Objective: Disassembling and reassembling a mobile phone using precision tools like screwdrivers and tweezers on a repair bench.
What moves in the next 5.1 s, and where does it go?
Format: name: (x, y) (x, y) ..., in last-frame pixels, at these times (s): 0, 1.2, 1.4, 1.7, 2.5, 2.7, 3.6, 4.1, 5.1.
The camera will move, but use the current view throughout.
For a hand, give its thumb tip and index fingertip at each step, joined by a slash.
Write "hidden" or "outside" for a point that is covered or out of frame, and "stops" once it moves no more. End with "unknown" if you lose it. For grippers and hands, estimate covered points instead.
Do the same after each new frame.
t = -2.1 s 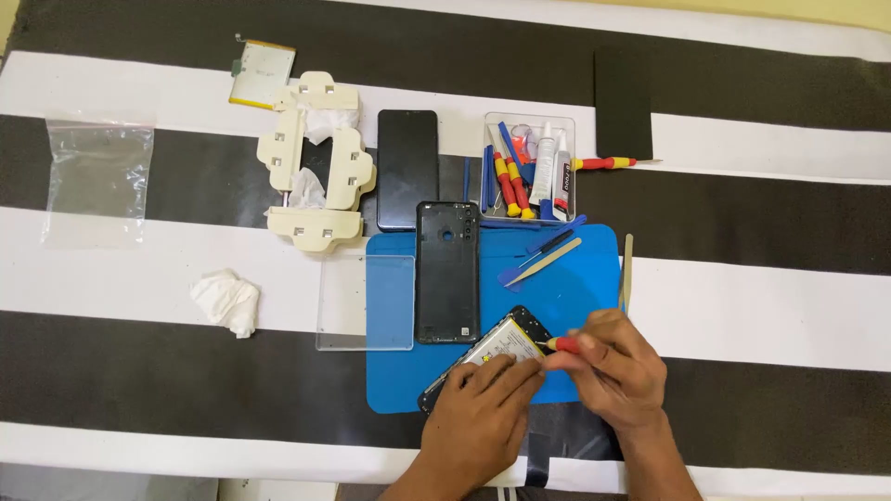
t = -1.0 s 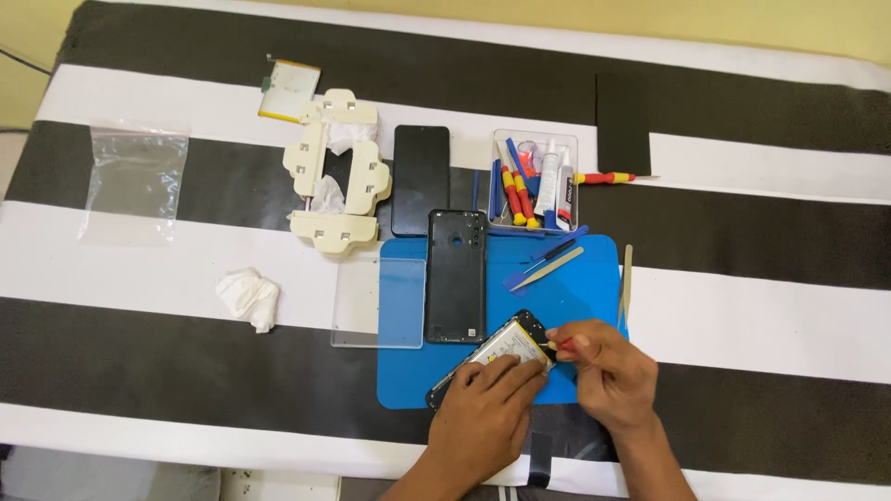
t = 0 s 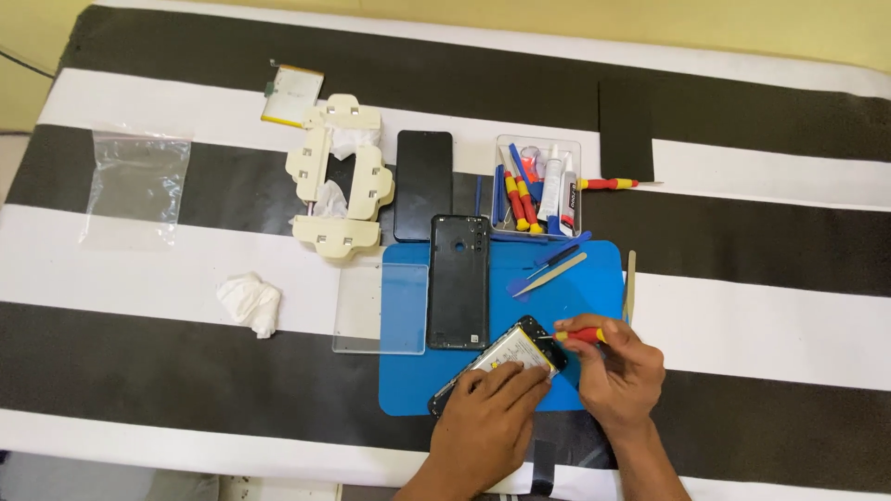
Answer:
red and yellow precision screwdriver: (579, 334) (555, 328) (551, 336) (549, 339) (604, 316) (601, 314) (633, 334) (636, 340) (630, 349)
right hand: (573, 339)/(569, 335) (580, 334)/(572, 322) (556, 354)/(554, 331) (566, 336)/(565, 322) (613, 346)/(648, 325) (609, 345)/(628, 320) (628, 363)/(670, 349) (632, 365)/(674, 351) (640, 345)/(649, 328)

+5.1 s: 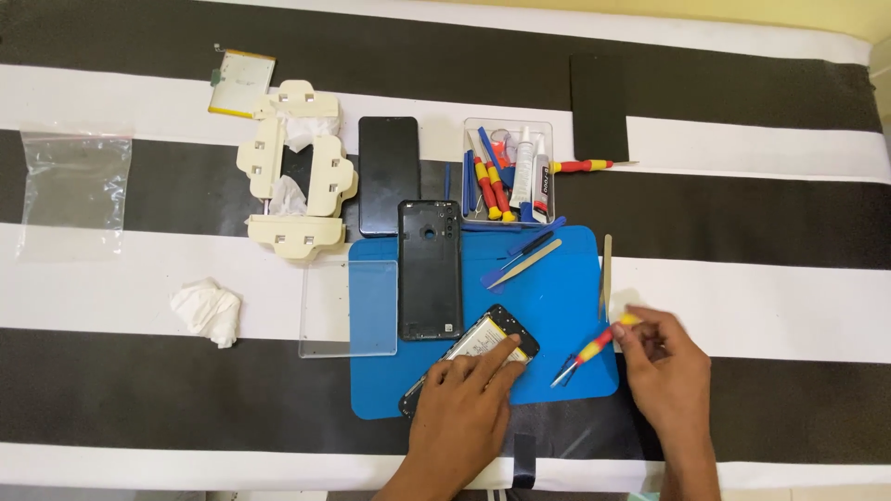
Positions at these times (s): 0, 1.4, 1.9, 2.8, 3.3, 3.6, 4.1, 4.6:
red and yellow precision screwdriver: (594, 347) (611, 356) stops
metal tweezers: (606, 277) (617, 294) (538, 385) (593, 384) (595, 386) (594, 376) stops
left hand: (508, 399)/(524, 364) (511, 404)/(520, 372) (516, 402)/(518, 391) (500, 380)/(503, 355) (500, 380)/(505, 356) (500, 382)/(512, 356) (521, 380)/(533, 346) (521, 381)/(534, 349)
right hand: (616, 330)/(625, 311) (616, 304)/(624, 309) (545, 426)/(541, 392) (565, 377)/(573, 369) (569, 377)/(573, 369) (567, 370)/(569, 365) stops

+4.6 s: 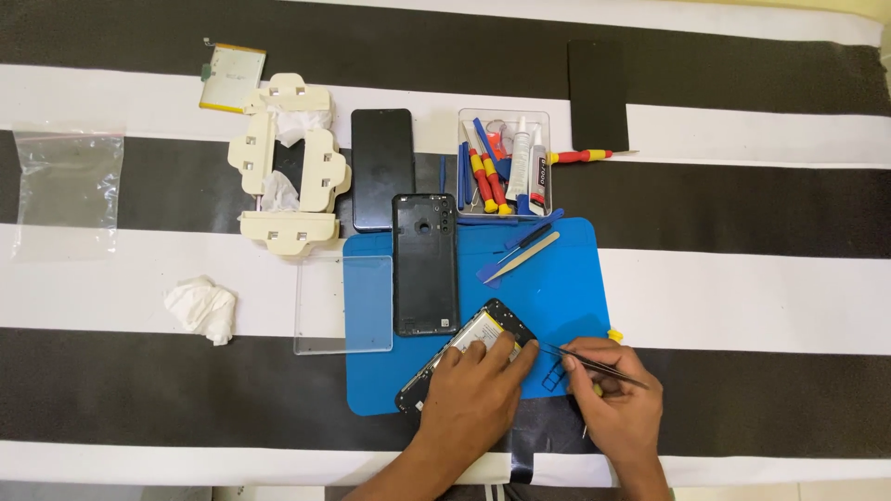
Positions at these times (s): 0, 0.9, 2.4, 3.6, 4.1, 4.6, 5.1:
metal tweezers: (597, 366) (617, 364) (327, 337) (592, 383) stops
left hand: (519, 375)/(533, 343) (516, 379)/(530, 343) (277, 367)/(290, 342) (455, 392)/(467, 356) (504, 378)/(520, 345) stops
right hand: (568, 363)/(574, 356) (587, 360)/(594, 353) (314, 344)/(320, 336) (564, 375)/(567, 371) stops

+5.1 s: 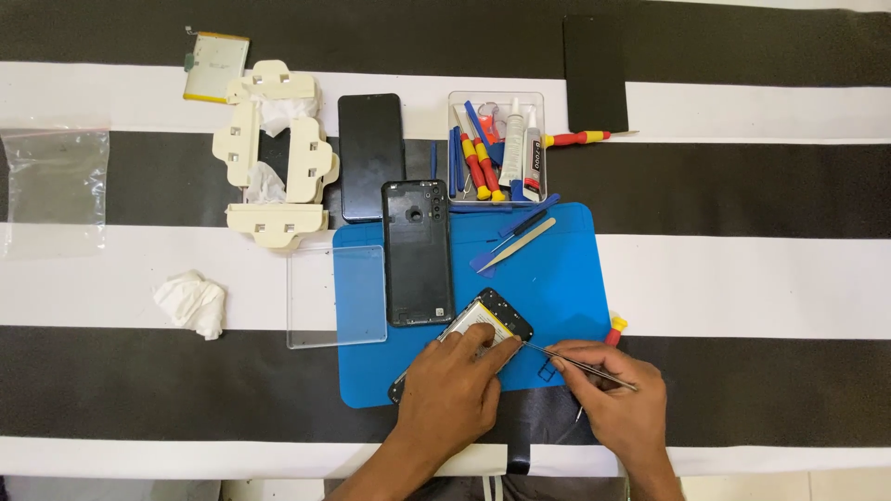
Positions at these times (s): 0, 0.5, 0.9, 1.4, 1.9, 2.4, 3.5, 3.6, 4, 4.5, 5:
metal tweezers: (585, 366) (591, 379) (593, 385) (591, 388) (591, 389) (593, 388) (587, 364) (580, 360) (578, 355) (581, 352) (582, 349)
left hand: (498, 372)/(515, 338) (519, 353)/(530, 344) (527, 363)/(534, 364) (525, 363)/(530, 370) (524, 362)/(525, 372) (524, 366)/(526, 375) (496, 355)/(495, 336) stops
right hand: (556, 366)/(557, 356) (564, 380)/(572, 369) (562, 390)/(573, 374) (564, 393)/(574, 379) (561, 393)/(574, 378) (566, 391)/(575, 381) (565, 367)/(565, 354) (558, 364)/(559, 355) (554, 360)/(554, 350) stops

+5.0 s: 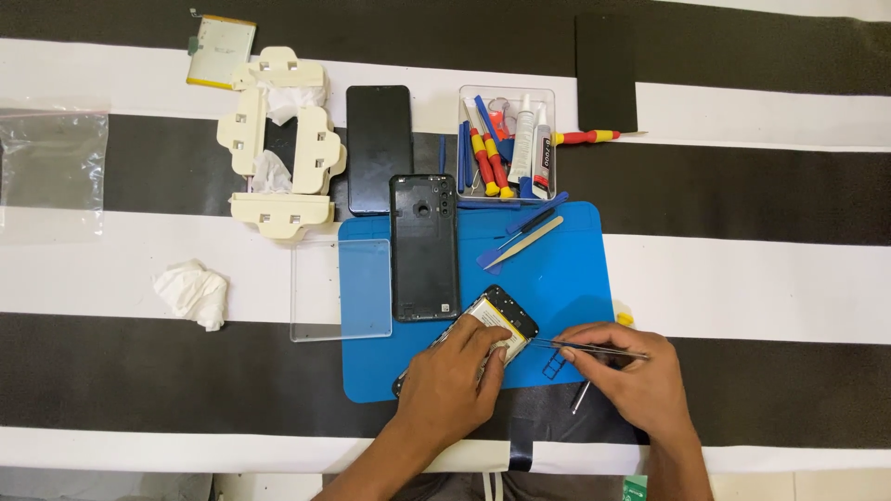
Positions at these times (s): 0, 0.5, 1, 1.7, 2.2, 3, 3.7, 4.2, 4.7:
red and yellow precision screwdriver: (622, 320) (622, 320) (622, 320) (601, 372) (596, 339) (591, 345) (573, 366) (560, 350) (572, 342)
metal tweezers: (592, 348) (646, 330) (625, 270) (592, 269) stops
left hand: (503, 354)/(503, 335) (504, 355)/(506, 334) (502, 353)/(506, 335) (508, 356)/(510, 332) (505, 352)/(517, 315) stops
right hand: (566, 356)/(564, 342) (617, 335)/(621, 320) (593, 282)/(619, 252) (586, 388)/(614, 342) (583, 339)/(653, 325) (582, 339)/(651, 328) (557, 357)/(604, 345) (575, 344)/(584, 327) (560, 352)/(610, 318)

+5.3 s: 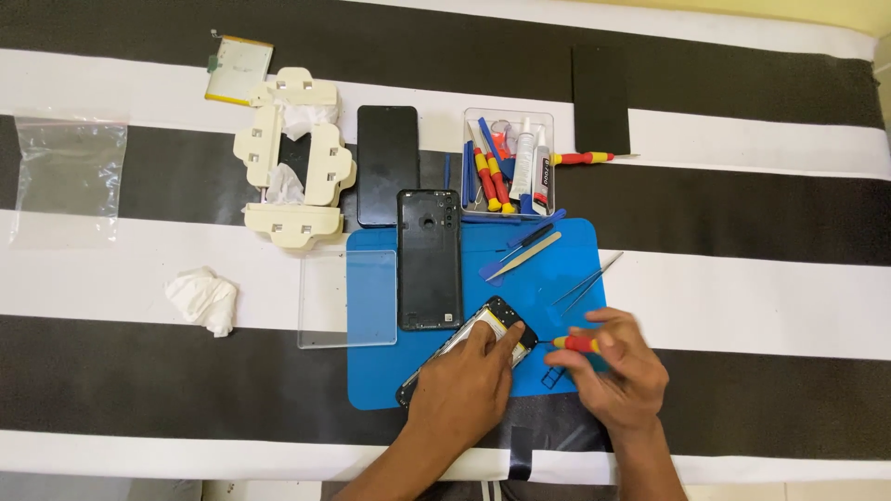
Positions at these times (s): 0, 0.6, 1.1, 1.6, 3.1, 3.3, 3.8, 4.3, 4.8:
red and yellow precision screwdriver: (576, 344) (572, 347) (578, 342) (577, 348) (579, 343) (574, 344) (576, 341) (625, 347) (595, 336)
right hand: (549, 361)/(600, 338) (570, 350)/(589, 337) (569, 364)/(600, 338) (556, 358)/(600, 342) (562, 349)/(564, 349) (575, 348)/(583, 332) (565, 347)/(561, 349) (605, 353)/(679, 339) (606, 299)/(594, 272)

